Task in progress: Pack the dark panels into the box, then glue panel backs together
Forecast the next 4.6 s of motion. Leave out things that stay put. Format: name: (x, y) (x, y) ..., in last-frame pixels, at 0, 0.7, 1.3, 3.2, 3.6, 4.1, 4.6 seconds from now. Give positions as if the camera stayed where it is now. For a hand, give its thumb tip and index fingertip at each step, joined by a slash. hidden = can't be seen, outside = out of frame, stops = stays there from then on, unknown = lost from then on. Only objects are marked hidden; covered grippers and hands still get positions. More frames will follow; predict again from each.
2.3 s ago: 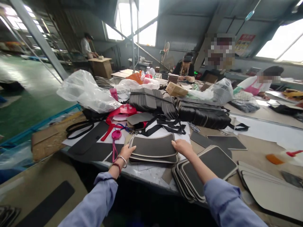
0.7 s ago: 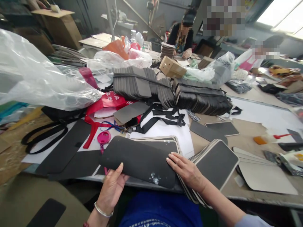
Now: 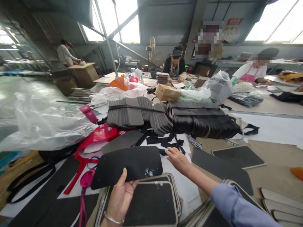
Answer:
dark panel with glue smear: (128, 166) (138, 156) (141, 155) stops
black fabric strip: (166, 145) (166, 145) (166, 145) (170, 148) (162, 155) (164, 153) (168, 156)
left hand: (128, 170)/(128, 163) (140, 157)/(143, 159) (139, 158)/(141, 161) (139, 159)/(140, 161) (149, 203)/(150, 192) (152, 207)/(152, 194) (151, 206)/(152, 195)
right hand: (168, 158)/(165, 151) (155, 155)/(154, 154) (154, 159)/(155, 160) (170, 162)/(176, 165) (149, 185)/(151, 189) (157, 188)/(160, 190) (168, 183)/(172, 187)

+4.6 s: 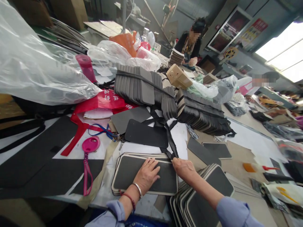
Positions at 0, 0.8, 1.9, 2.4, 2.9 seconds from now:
black fabric strip: (169, 139) (169, 138) (176, 136) (179, 146) (177, 137)
dark rounded panel with pale border: (145, 175) (145, 175) (145, 175) (146, 172) (113, 142)
left hand: (158, 176)/(160, 168) (158, 173)/(161, 168) (161, 174)/(163, 167) (156, 187)/(164, 179) (119, 145)/(111, 141)
right hand: (175, 162)/(176, 165) (165, 162)/(165, 164) (191, 151)/(193, 152) (183, 158)/(185, 160) (180, 154)/(181, 152)

